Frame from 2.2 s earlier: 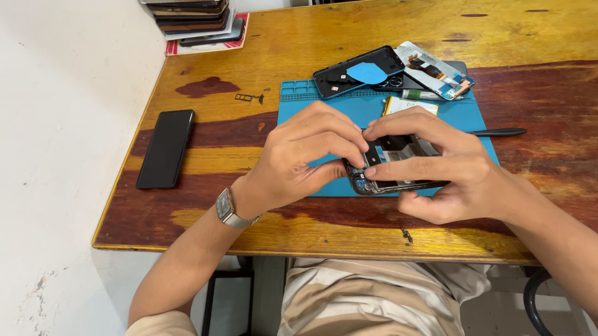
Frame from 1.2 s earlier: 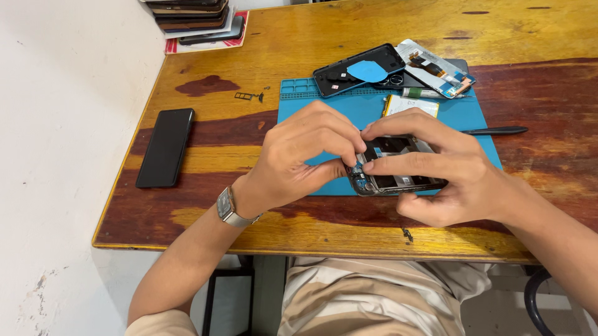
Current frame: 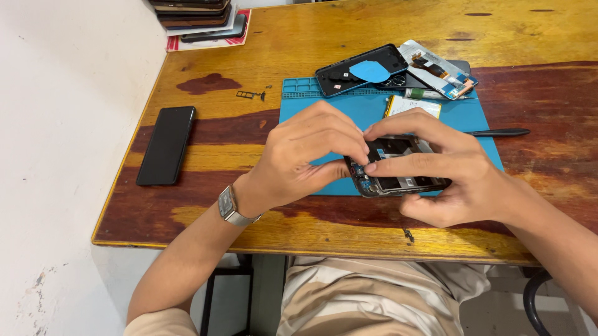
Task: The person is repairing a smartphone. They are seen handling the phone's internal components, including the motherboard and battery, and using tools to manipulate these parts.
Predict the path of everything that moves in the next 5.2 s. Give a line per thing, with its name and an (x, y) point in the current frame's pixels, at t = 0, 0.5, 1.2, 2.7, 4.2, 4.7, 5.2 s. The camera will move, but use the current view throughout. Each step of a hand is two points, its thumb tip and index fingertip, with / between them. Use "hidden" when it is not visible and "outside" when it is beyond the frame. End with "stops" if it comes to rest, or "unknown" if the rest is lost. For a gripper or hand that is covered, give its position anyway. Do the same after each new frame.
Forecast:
left hand: (361, 173)/(360, 158) (361, 175)/(360, 161) (360, 173)/(358, 158) (361, 171)/(356, 159) (354, 172)/(358, 160) (345, 165)/(356, 162) (350, 173)/(359, 175)

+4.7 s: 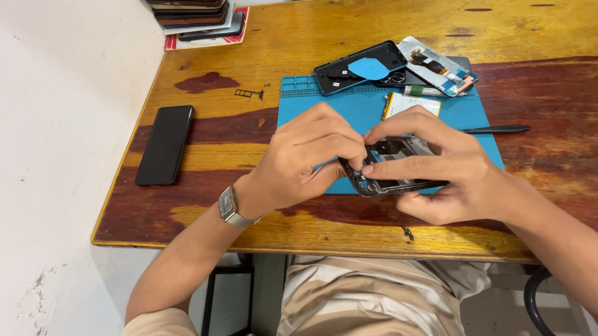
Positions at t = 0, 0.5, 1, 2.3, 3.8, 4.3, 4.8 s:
left hand: (344, 163)/(355, 160) (349, 171)/(358, 173) (346, 167)/(351, 169) (353, 173)/(357, 167) (354, 165)/(355, 165) (354, 169)/(355, 165) (354, 173)/(358, 164)

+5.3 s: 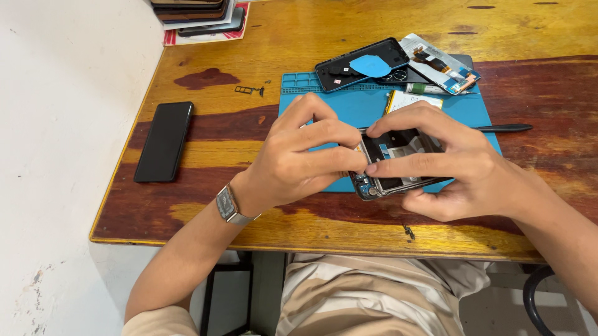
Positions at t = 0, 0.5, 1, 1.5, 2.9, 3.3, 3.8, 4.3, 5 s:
opened smartphone chassis: (410, 159) (409, 160) (411, 160) (411, 162) (411, 159) (426, 125) (427, 120) (420, 122) (419, 124)
left hand: (357, 169)/(360, 164) (355, 166)/(363, 162) (356, 164)/(358, 164) (358, 173)/(357, 168) (354, 166)/(359, 164) (348, 123)/(351, 108) (355, 128)/(353, 130) stops
right hand: (400, 196)/(375, 172) (402, 195)/(375, 171) (405, 195)/(375, 172) (406, 195)/(375, 173) (406, 194)/(376, 170) (407, 160)/(379, 139) (403, 152)/(374, 128) (400, 161)/(373, 129) (399, 164)/(372, 128)

